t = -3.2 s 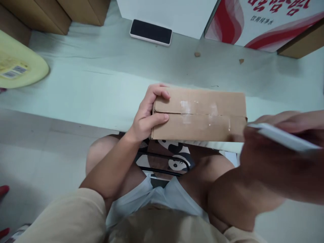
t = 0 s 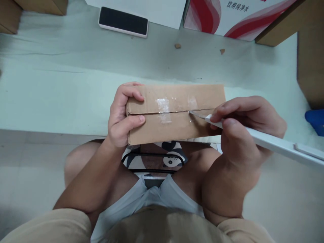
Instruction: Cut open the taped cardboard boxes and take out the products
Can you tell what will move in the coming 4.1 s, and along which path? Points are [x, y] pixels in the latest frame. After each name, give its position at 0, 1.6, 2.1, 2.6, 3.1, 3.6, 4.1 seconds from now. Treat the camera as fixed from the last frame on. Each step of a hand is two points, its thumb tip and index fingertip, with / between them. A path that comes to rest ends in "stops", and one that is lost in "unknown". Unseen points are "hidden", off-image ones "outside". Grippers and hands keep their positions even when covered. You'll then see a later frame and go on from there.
taped brown cardboard box: [176, 114] [175, 115] [173, 116] [164, 112] [168, 115] [164, 125] [161, 132]
white utility knife: [263, 140] hidden [228, 101] stops
left hand: [146, 123]/[138, 100] [130, 118]/[123, 87] [120, 107]/[121, 123] [68, 118]/[111, 117] [76, 120]/[93, 114] [85, 140]/[97, 124] [80, 138]/[103, 126]
right hand: [221, 118]/[218, 118] [216, 102]/[220, 97] [232, 108]/[224, 117] [236, 133]/[194, 124] [254, 133]/[227, 125] unknown

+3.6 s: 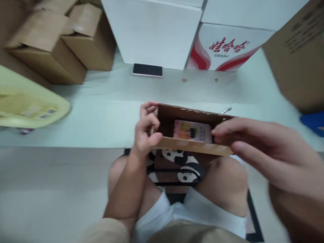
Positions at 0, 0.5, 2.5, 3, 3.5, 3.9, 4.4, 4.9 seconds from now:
taped brown cardboard box: [192, 130] [195, 133] [96, 81] stops
pink product box: [192, 132] hidden [197, 125] outside [230, 39] [259, 84] [255, 70] [252, 58]
left hand: [164, 136]/[153, 132] [160, 136]/[157, 132] [190, 139]/[182, 107] outside [205, 58]/[195, 46] [195, 109]/[193, 115] [198, 124]/[195, 125] [200, 128]/[195, 127]

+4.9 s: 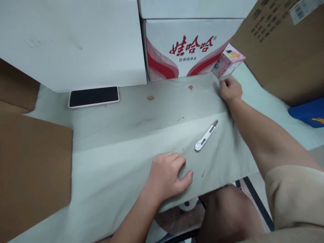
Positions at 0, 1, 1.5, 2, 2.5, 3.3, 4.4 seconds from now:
taped brown cardboard box: [31, 172] outside [185, 121] [283, 91] [262, 70] [240, 43] hidden
brown cardboard box with three tape strips: [18, 86] [18, 86] [18, 86] [18, 86] [18, 86] [18, 86] outside

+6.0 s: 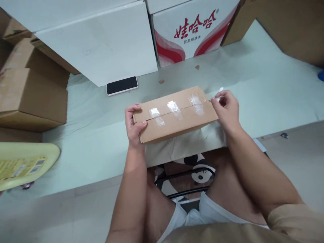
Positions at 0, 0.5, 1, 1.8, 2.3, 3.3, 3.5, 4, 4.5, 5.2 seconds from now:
white utility knife: [221, 96] [287, 88] [226, 128] [240, 142] [238, 141] [306, 121] [306, 123] [319, 121] outside [274, 103]
brown cardboard box with three tape strips: [175, 115] [187, 116] [183, 132] [190, 131] [190, 130] [196, 130] [209, 130] [227, 130] [235, 128] [231, 133]
left hand: [147, 124]/[138, 111] [158, 128]/[148, 114] [173, 136]/[167, 123] [175, 137]/[166, 123] [175, 137]/[167, 122] [174, 135]/[167, 122] stops
right hand: [211, 100]/[211, 100] [261, 90]/[269, 92] [206, 127]/[197, 128] [201, 136]/[193, 141] [201, 135]/[193, 140] [245, 122]/[235, 126] [234, 124]/[230, 129] [239, 121]/[240, 130] [268, 105]/[256, 115] [277, 93]/[264, 103]

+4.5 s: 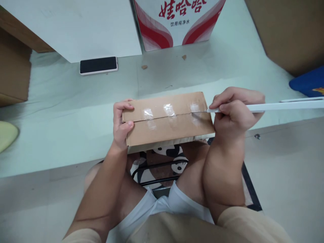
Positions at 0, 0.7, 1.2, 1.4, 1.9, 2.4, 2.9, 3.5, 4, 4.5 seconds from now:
white utility knife: [268, 107] [234, 102] [195, 101] [203, 106] hidden hidden hidden [181, 105] stops
brown cardboard box with three tape strips: [167, 119] [167, 120] [139, 113] [144, 113] [146, 115] [145, 119] [149, 121] [160, 130] [164, 127] [155, 115]
yellow snack box: hidden hidden hidden [123, 116] [123, 116] [123, 116] [123, 116] [142, 123] [147, 127] [136, 116]
left hand: [135, 125]/[131, 111] [133, 125]/[130, 111] [86, 105]/[75, 101] [77, 105]/[79, 104] [101, 127]/[106, 107] [89, 119]/[115, 117] [82, 138]/[97, 125] [107, 146]/[104, 131] [107, 135]/[100, 127] [96, 119]/[92, 116]
right hand: [221, 103]/[210, 112] [239, 93]/[228, 101] [194, 88]/[184, 89] [188, 91]/[192, 91] unknown

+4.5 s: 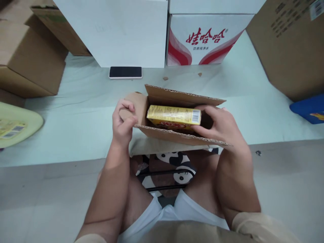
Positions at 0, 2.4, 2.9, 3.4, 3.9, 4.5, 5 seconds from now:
brown cardboard box with three tape strips: [177, 119] [82, 103] [82, 103] [82, 103] [88, 103] [179, 59] [265, 69]
yellow snack box: [174, 117] [234, 98] [238, 74] [226, 57] stops
left hand: [137, 116]/[131, 113] [176, 121]/[176, 117] [181, 116]/[176, 123] [177, 116]/[167, 125] [167, 121]/[166, 131] [169, 128]/[169, 137] [174, 123]/[171, 133]
right hand: [191, 124]/[191, 113] [246, 106]/[238, 105] [240, 86]/[253, 80] unknown

